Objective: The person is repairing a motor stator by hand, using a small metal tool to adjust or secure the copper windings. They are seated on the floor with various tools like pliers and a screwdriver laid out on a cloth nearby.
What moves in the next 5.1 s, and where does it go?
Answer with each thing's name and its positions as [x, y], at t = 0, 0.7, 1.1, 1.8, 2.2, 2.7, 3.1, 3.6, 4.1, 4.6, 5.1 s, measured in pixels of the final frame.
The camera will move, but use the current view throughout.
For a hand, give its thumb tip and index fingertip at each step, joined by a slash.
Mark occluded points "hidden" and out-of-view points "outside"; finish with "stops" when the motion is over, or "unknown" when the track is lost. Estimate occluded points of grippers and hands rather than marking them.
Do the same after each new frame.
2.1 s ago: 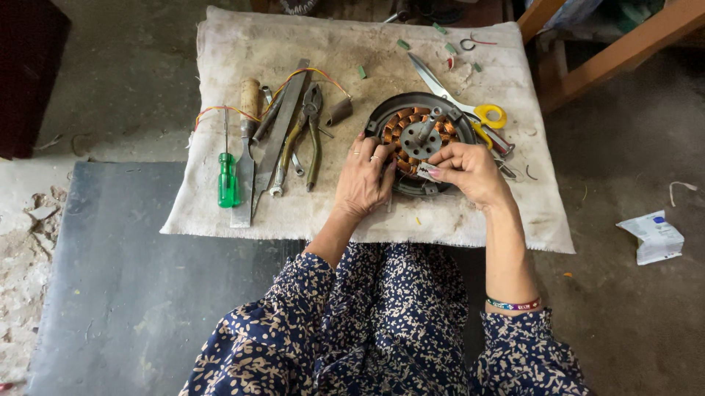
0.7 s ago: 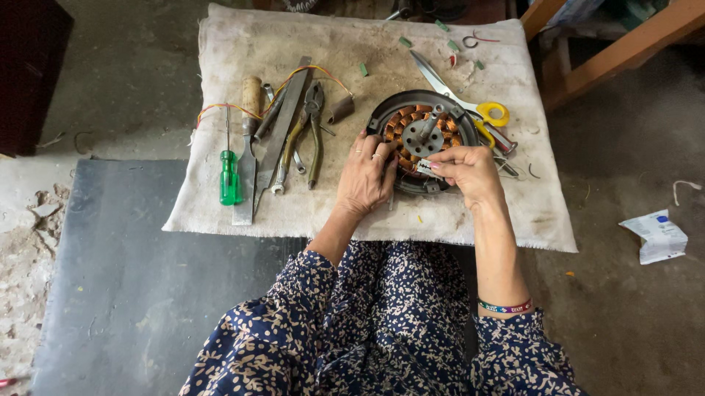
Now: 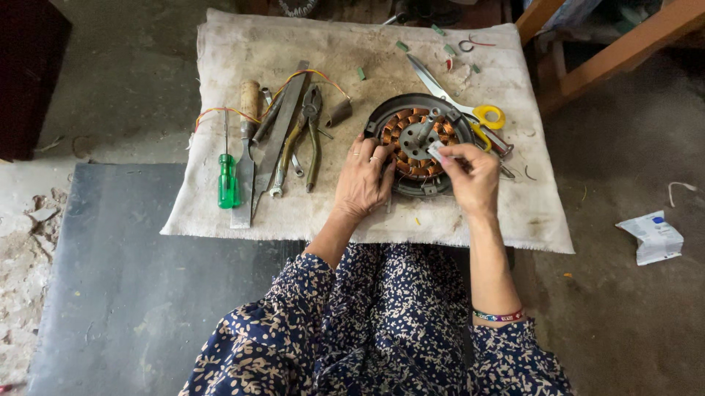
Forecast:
small metal razor blade: [438, 152] [430, 157] [429, 159] [445, 157] [430, 160] [429, 160] [452, 150] [431, 159] [433, 159] [465, 143] [425, 149]
left hand: [393, 164]/[393, 145] [393, 165]/[393, 145] [393, 165]/[393, 146] [394, 164]/[393, 146] [394, 165]/[393, 147] [393, 164]/[392, 146] [393, 164]/[392, 146] [393, 165]/[393, 146] [394, 164]/[392, 145] [389, 160]/[390, 137] [378, 164]/[381, 146]
right hand: [442, 157]/[441, 149] [418, 166]/[431, 156] [420, 163]/[430, 159] [427, 170]/[446, 155] [420, 166]/[431, 160] [421, 162]/[430, 159] [444, 153]/[453, 148] [417, 165]/[432, 158] [422, 160]/[431, 162] [453, 151]/[464, 145] [422, 155]/[427, 139]

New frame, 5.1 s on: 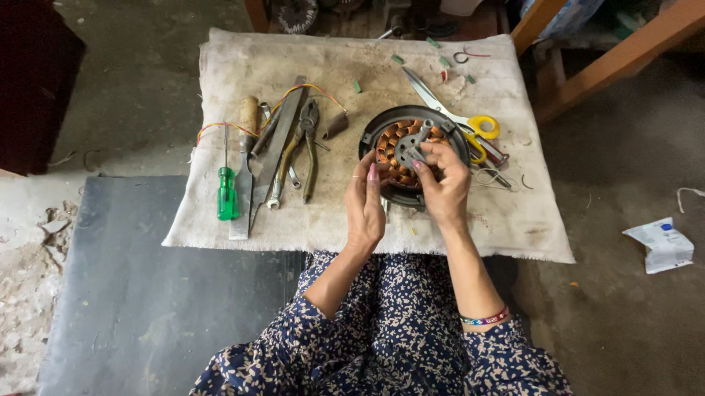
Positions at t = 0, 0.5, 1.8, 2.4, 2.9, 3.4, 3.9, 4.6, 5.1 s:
small metal razor blade: [419, 155] [420, 153] [408, 160] [401, 163] [394, 166] [399, 164] stops
left hand: [372, 170]/[375, 153] [404, 165]/[399, 160] [391, 164]/[388, 176] [386, 169]/[390, 174] [385, 170]/[389, 176] [386, 170]/[389, 178] [367, 157]/[385, 166] [363, 154]/[387, 165] [362, 154]/[389, 164]
right hand: [416, 161]/[421, 145] [419, 159]/[425, 147] [408, 167]/[411, 153] [406, 168]/[409, 160] [400, 171]/[404, 165] [403, 166]/[405, 164] [403, 161]/[407, 158] [399, 161]/[402, 151] [403, 162]/[403, 157]

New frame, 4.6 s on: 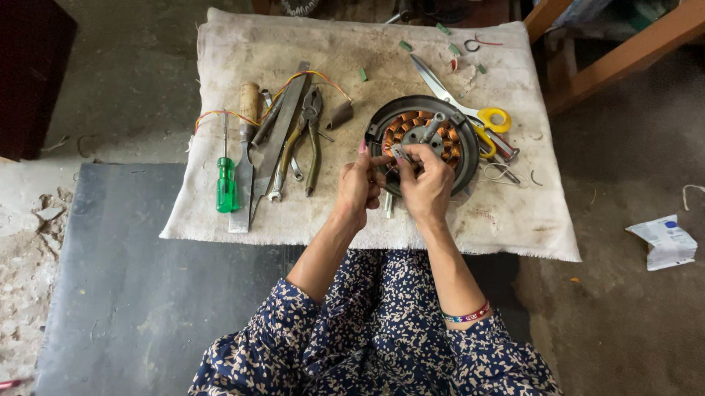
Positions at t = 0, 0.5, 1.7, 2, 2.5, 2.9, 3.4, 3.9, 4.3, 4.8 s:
left hand: [364, 149]/[389, 161] [363, 149]/[391, 160] [368, 154]/[395, 165] [366, 154]/[392, 161] [389, 160]/[386, 164] [385, 162]/[383, 167] [380, 164]/[381, 169] stops

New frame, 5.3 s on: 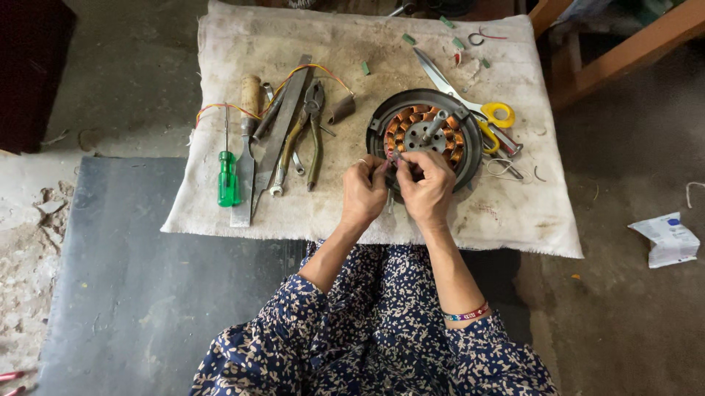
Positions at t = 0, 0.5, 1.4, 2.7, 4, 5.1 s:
small metal razor blade: [397, 157] [397, 157] [400, 156] [400, 156] [399, 157] [417, 149]
left hand: [383, 164]/[383, 170] [383, 165]/[385, 169] [384, 164]/[384, 170] [384, 165]/[386, 171] [385, 164]/[387, 169] [389, 168]/[385, 148]
right hand: [402, 162]/[406, 157] [403, 162]/[406, 158] [404, 161]/[408, 156] [403, 161]/[408, 158] [404, 162]/[408, 159] [421, 154]/[424, 150]

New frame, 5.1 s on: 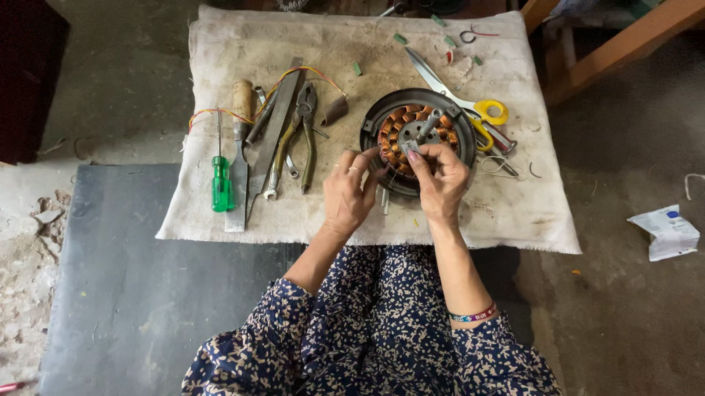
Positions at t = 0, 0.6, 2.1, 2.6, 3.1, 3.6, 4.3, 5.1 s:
small metal razor blade: [410, 148] [413, 145] [398, 147] [394, 150] [392, 154] [396, 149] stops
left hand: [382, 168]/[378, 148] [395, 172]/[398, 160] [393, 141]/[387, 138] [398, 140]/[390, 136] stops
right hand: [414, 154]/[417, 150] [416, 151]/[420, 150] [405, 151]/[402, 148] [404, 153]/[400, 148] [403, 155]/[399, 150] [405, 155]/[401, 150] [404, 157]/[402, 151] [406, 151]/[403, 143]

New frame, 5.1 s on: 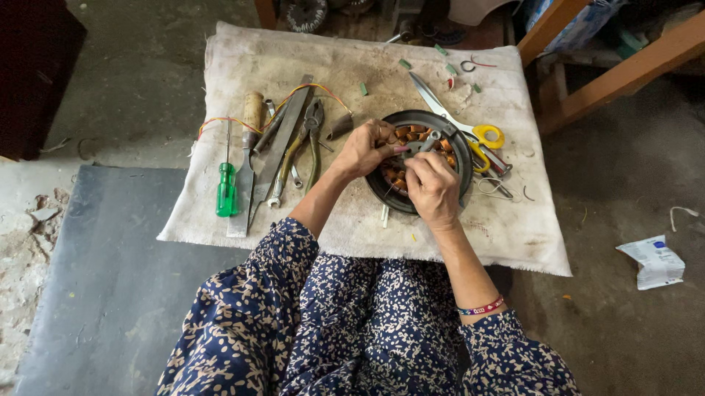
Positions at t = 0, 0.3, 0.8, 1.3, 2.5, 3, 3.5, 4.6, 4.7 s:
small metal razor blade: [403, 162] [402, 162] [403, 160] [404, 160] [408, 165] [417, 161] [428, 162] [407, 167] [407, 167]
left hand: [404, 152]/[393, 147] [404, 151]/[394, 147] [404, 151]/[393, 149] [404, 151]/[393, 147] [405, 148]/[379, 149] [374, 144]/[383, 129] [365, 135]/[389, 137] [366, 137]/[390, 155] [364, 137]/[391, 152]
right hand: [410, 165]/[409, 158] [409, 166]/[408, 161] [410, 166]/[408, 160] [411, 165]/[408, 160] [413, 167]/[413, 163] [420, 162]/[426, 162] [424, 169]/[430, 167] [416, 169]/[413, 162] [415, 169]/[415, 163]

